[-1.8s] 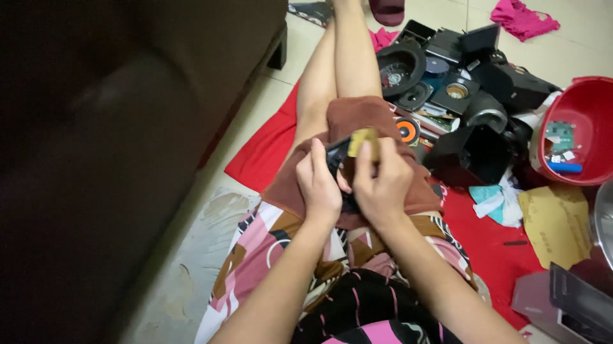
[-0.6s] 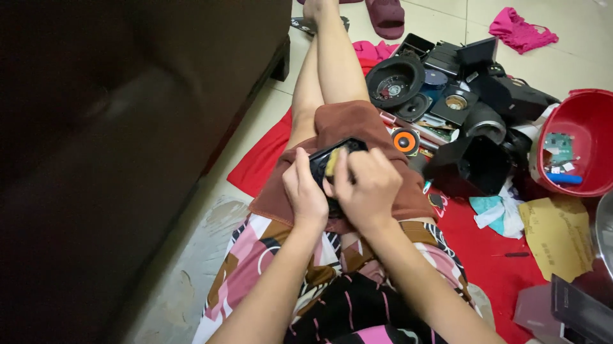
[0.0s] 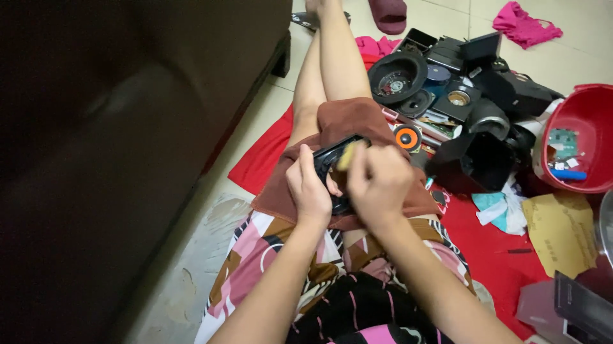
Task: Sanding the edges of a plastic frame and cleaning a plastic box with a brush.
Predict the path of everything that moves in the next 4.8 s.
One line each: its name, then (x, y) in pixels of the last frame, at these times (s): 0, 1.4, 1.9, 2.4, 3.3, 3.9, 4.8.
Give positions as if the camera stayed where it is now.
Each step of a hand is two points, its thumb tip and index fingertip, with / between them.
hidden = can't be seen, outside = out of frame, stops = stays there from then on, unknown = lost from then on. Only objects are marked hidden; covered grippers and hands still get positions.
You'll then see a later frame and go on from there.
black octagonal plastic frame: (340, 174) (329, 170) (331, 163) (338, 165) (335, 159) (332, 157) (308, 149)
small yellow sandpaper piece: (349, 156) (335, 152) (355, 155) (328, 163) (321, 176) (317, 184) (330, 185)
left hand: (301, 147)/(328, 171) (301, 145)/(327, 165) (283, 143)/(317, 157) (298, 142)/(318, 159) (281, 144)/(314, 156) (277, 147)/(316, 157) (261, 137)/(288, 150)
right hand: (360, 145)/(362, 175) (336, 138)/(345, 165) (358, 159)/(349, 143) (329, 152)/(327, 153) (318, 170)/(318, 173) (320, 181)/(318, 184) (331, 177)/(331, 180)

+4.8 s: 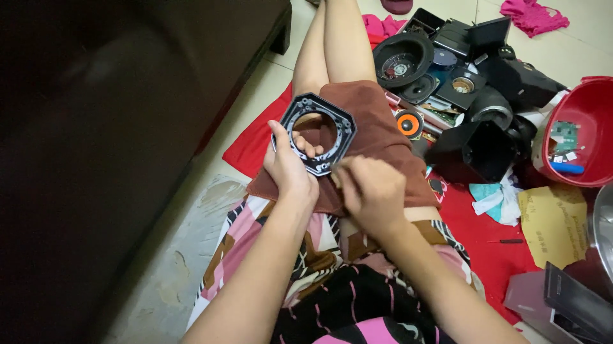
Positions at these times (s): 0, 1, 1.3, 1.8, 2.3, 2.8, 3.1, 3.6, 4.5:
black octagonal plastic frame: (314, 134) (336, 145) (338, 144) (337, 145) (337, 146) (340, 147) (345, 148) (346, 149) (325, 129)
small yellow sandpaper piece: (336, 172) (365, 154) (362, 151) (352, 147) (356, 144) (371, 137) (375, 134) (382, 134) (359, 144)
left hand: (266, 119)/(293, 134) (309, 115)/(322, 137) (310, 116)/(322, 137) (311, 117)/(322, 138) (311, 116)/(322, 137) (314, 117)/(325, 139) (323, 118)/(330, 141) (322, 116)/(331, 140) (271, 114)/(300, 127)
right hand: (338, 164)/(338, 167) (370, 140)/(372, 143) (358, 148)/(362, 152) (364, 139)/(359, 132) (369, 135)/(368, 130) (383, 132)/(382, 128) (389, 128)/(392, 123) (397, 129)/(395, 126) (356, 137)/(360, 135)

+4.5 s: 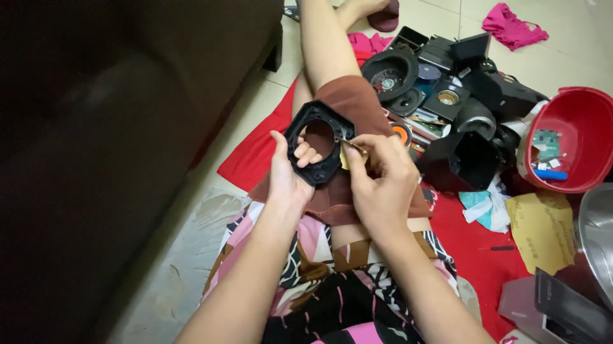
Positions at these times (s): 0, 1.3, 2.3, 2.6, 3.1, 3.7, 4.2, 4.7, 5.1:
black octagonal plastic frame: (319, 141) (324, 134) (332, 121) (331, 124) (331, 125) (329, 125) (331, 131) (325, 141) (331, 154)
small yellow sandpaper piece: (351, 155) (324, 171) (308, 159) (303, 164) (303, 164) (314, 156) (322, 164) (353, 145) (357, 144)
left hand: (267, 128)/(295, 139) (278, 124)/(303, 136) (282, 127)/(316, 126) (281, 126)/(317, 128) (284, 126)/(318, 128) (284, 126)/(318, 128) (281, 129)/(311, 137) (274, 127)/(303, 142) (288, 123)/(313, 148)
right hand: (348, 148)/(352, 145) (322, 157)/(332, 156) (305, 150)/(316, 156) (302, 155)/(309, 155) (301, 154)/(306, 152) (316, 144)/(318, 152) (323, 156)/(330, 153) (361, 144)/(364, 147) (356, 135)/(364, 141)

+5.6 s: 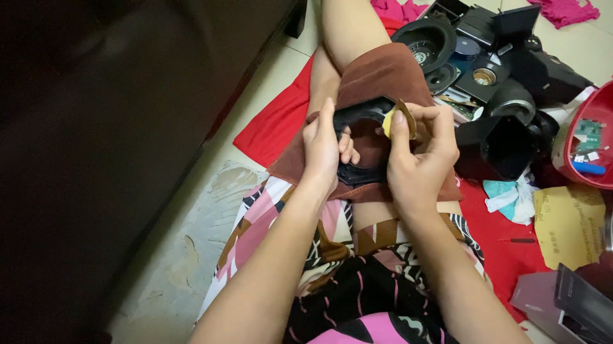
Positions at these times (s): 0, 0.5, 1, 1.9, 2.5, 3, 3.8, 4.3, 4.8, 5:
black octagonal plastic frame: (364, 140) (352, 152) (373, 151) stops
small yellow sandpaper piece: (397, 121) (351, 105) (353, 119) (368, 128) (369, 130) (368, 129) (372, 129) (373, 128) (375, 129) (371, 132)
left hand: (326, 98)/(344, 131) (322, 100)/(356, 127) (321, 103)/(356, 112) (329, 104)/(357, 123) stops
right hand: (399, 109)/(404, 117) (346, 107)/(355, 106) (348, 109)/(357, 121) (360, 108)/(359, 128) (359, 106)/(366, 131) (362, 113)/(366, 135) (362, 108)/(366, 135) (365, 105)/(367, 136) (368, 107)/(371, 136) (363, 114)/(370, 141)

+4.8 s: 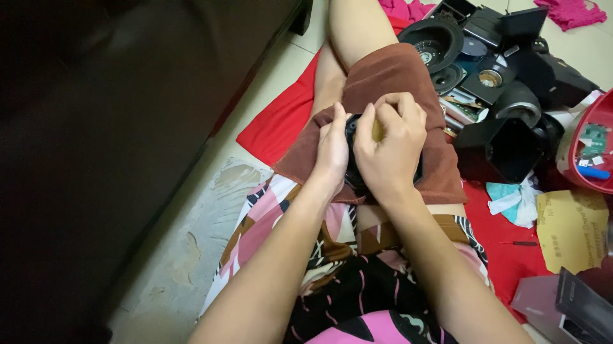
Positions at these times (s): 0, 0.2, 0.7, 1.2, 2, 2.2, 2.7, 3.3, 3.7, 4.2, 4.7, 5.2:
black octagonal plastic frame: (378, 153) (377, 153) (344, 108) (377, 123) (380, 118) (387, 117) (373, 132) (421, 88) (399, 99) (370, 122) (366, 163) (366, 166)
small yellow sandpaper piece: (378, 129) (374, 132) (439, 104) (411, 105) (418, 112) (426, 109) (403, 112) (451, 100) (435, 102) (408, 112) (390, 135) (390, 135)
brown towel: (377, 129) (377, 129) (377, 129) (377, 129) (377, 129) (377, 129) (379, 129) (361, 130) (370, 141) (371, 157) stops
left hand: (337, 102)/(355, 127) (337, 102)/(356, 126) (291, 70)/(320, 97) (402, 155)/(370, 97) (403, 152)/(342, 118) (392, 143)/(352, 114) (324, 145)/(301, 149) (247, 131)/(244, 133) (359, 208)/(355, 201) (295, 93)/(329, 106) (324, 125)/(348, 156) (336, 123)/(355, 157)
right hand: (371, 107)/(374, 136) (366, 114)/(373, 141) (463, 76)/(440, 104) (403, 105)/(415, 105) (425, 94)/(427, 111) (432, 91)/(443, 90) (390, 104)/(410, 101) (471, 80)/(460, 86) (449, 77)/(450, 84) (415, 87)/(424, 93) (361, 126)/(372, 126) (365, 129)/(374, 130)

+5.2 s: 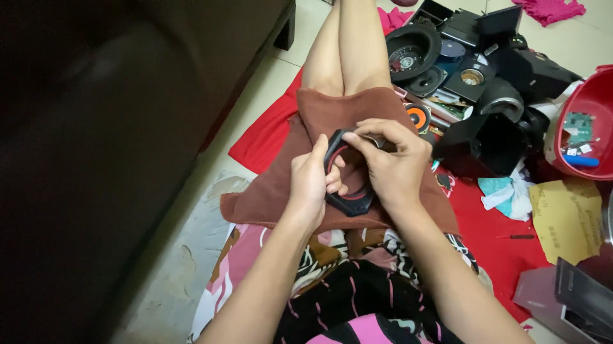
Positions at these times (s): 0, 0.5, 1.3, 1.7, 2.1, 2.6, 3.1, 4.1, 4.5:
small yellow sandpaper piece: (372, 140) (343, 133) (351, 147) (342, 159) (348, 176) (350, 177) (348, 167) (350, 163) (350, 162)
left hand: (320, 132)/(342, 163) (321, 130)/(334, 154) (325, 132)/(340, 150) (314, 136)/(340, 133) (315, 136)/(341, 135) stops
right hand: (348, 136)/(356, 137) (341, 114)/(342, 117) (339, 141)/(344, 142) (331, 158)/(334, 154) (332, 178)/(344, 175) (332, 177)/(345, 177) (335, 162)/(344, 167) (338, 156)/(345, 161) (336, 154)/(342, 159)

